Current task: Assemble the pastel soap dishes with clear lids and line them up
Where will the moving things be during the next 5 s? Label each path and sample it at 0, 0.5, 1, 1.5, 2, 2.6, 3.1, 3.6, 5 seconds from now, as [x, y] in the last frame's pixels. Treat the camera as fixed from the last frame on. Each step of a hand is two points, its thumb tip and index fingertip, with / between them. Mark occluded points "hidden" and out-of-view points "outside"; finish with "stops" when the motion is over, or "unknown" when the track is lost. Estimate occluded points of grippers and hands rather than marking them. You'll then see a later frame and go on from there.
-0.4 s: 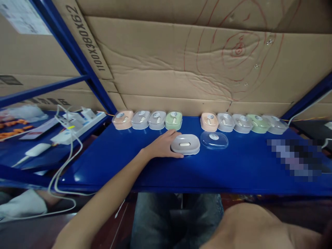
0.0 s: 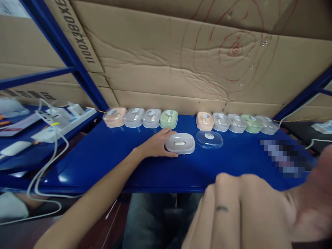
gray soap dish shell: [180, 144] [179, 143] [182, 136] [177, 160] [174, 160] [185, 137] [179, 138] [178, 140] [178, 142]
cream soap dish base: hidden hidden [178, 148] [176, 138] [176, 138] [170, 141] hidden hidden hidden
clear lid with sticker: [209, 140] [209, 140] [209, 140] [209, 140] [209, 140] [209, 140] [209, 140] [209, 140] [202, 140]
left hand: [179, 158]/[180, 136] [178, 157]/[180, 135] [177, 154]/[178, 129] [174, 147]/[173, 134] [173, 141]/[173, 132] [168, 131]/[174, 130] [167, 127]/[174, 130] [170, 132]/[174, 130] [174, 154]/[175, 134]

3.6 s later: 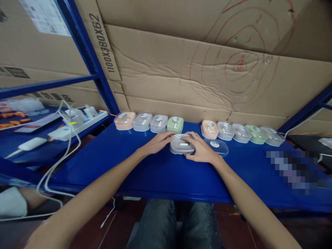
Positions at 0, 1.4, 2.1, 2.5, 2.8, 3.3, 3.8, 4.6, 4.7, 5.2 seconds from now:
clear lid with sticker: [217, 147] [206, 146] [184, 148] [181, 148] stops
left hand: [175, 136]/[179, 135] [177, 159]/[180, 138] [182, 164]/[184, 141] stops
right hand: [185, 155]/[180, 140] [204, 155]/[200, 139] [181, 157]/[180, 135] [179, 159]/[179, 137] [179, 159]/[177, 138] [178, 160]/[177, 138] [178, 160]/[176, 138] [178, 159]/[175, 139] [178, 159]/[174, 140] [177, 161]/[172, 141]

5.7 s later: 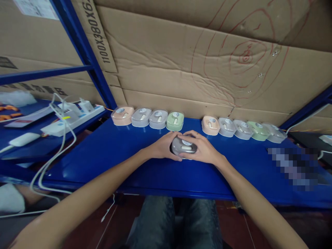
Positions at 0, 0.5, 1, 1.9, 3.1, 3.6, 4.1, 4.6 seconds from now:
gray soap dish shell: [183, 147] [183, 147] [182, 148] [183, 149] [187, 147] [191, 143] [196, 137] [193, 131]
clear lid with sticker: [184, 145] [184, 145] [182, 145] [184, 147] [187, 144] [192, 140] [197, 134] [194, 128]
left hand: [182, 161]/[184, 138] [182, 161]/[184, 139] [182, 162]/[185, 137] [183, 160]/[186, 136] [181, 159]/[183, 138] [183, 149]/[185, 132] [184, 151]/[188, 138] [176, 138]/[176, 135]
right hand: [180, 155]/[177, 137] [179, 156]/[176, 138] [178, 157]/[175, 138] [180, 164]/[175, 137] [191, 158]/[187, 136] [191, 153]/[196, 136] [193, 147]/[200, 130] [193, 138]/[192, 129]

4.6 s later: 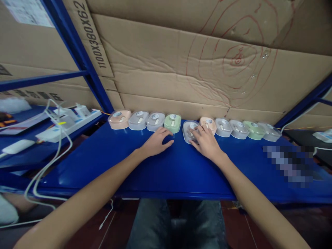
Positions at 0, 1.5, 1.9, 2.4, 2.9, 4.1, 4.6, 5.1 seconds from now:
gray soap dish shell: [191, 132] [192, 124] stops
clear lid with sticker: [191, 129] [192, 122] stops
green soap dish shell: [172, 124] [179, 139] [178, 145] [179, 148] [178, 148] [180, 146] [186, 130] [190, 130]
clear lid with sticker: [173, 120] [179, 136] [178, 143] [180, 144] [206, 142] stops
left hand: [174, 140]/[174, 137] [166, 130]/[167, 129] [179, 155]/[180, 131] [177, 160]/[182, 131] [176, 162]/[180, 140] [177, 161]/[181, 134] [177, 162]/[179, 132] [174, 163]/[176, 142]
right hand: [191, 140]/[190, 130] [175, 150]/[181, 141] [182, 155]/[180, 140] [179, 157]/[178, 139] [209, 151]/[204, 135] [180, 155]/[176, 144] [192, 130]/[190, 131] [196, 126]/[190, 133]

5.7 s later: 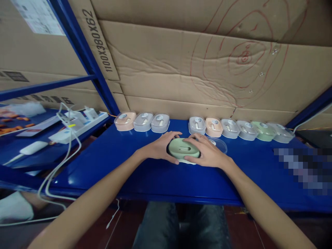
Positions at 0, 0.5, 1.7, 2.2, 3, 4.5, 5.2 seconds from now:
clear lid with sticker: [217, 145] [217, 145] [217, 145] [208, 145] [189, 145] [186, 147] [185, 147]
left hand: [179, 166]/[184, 134] [182, 167]/[186, 142] [180, 164]/[182, 144] [179, 162]/[180, 142] [183, 162]/[183, 129] [182, 161]/[185, 138] [182, 163]/[184, 133]
right hand: [184, 159]/[181, 142] [186, 163]/[181, 144] [188, 158]/[190, 140] [207, 156]/[205, 143] [186, 156]/[185, 138] [185, 160]/[182, 143] [189, 162]/[182, 140]

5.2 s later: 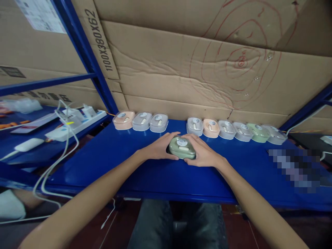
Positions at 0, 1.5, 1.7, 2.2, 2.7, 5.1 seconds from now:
green soap dish shell: [182, 149] [180, 126] stops
clear lid with sticker: [182, 146] [181, 123] stops
gray soap dish: [159, 124] [159, 124] [159, 124] [159, 124] [164, 138] [181, 151]
clear lid with sticker: [159, 120] [159, 120] [159, 120] [160, 120] [165, 134] [207, 144]
left hand: [180, 162]/[182, 133] [178, 134]/[178, 124] [179, 133]/[178, 124] [171, 136]/[164, 117] [162, 131]/[167, 128] [178, 165]/[183, 144]
right hand: [186, 161]/[179, 139] [186, 144]/[185, 142] [186, 145]/[185, 143] [186, 146]/[185, 144] [185, 146]/[185, 144] [202, 152]/[199, 134]

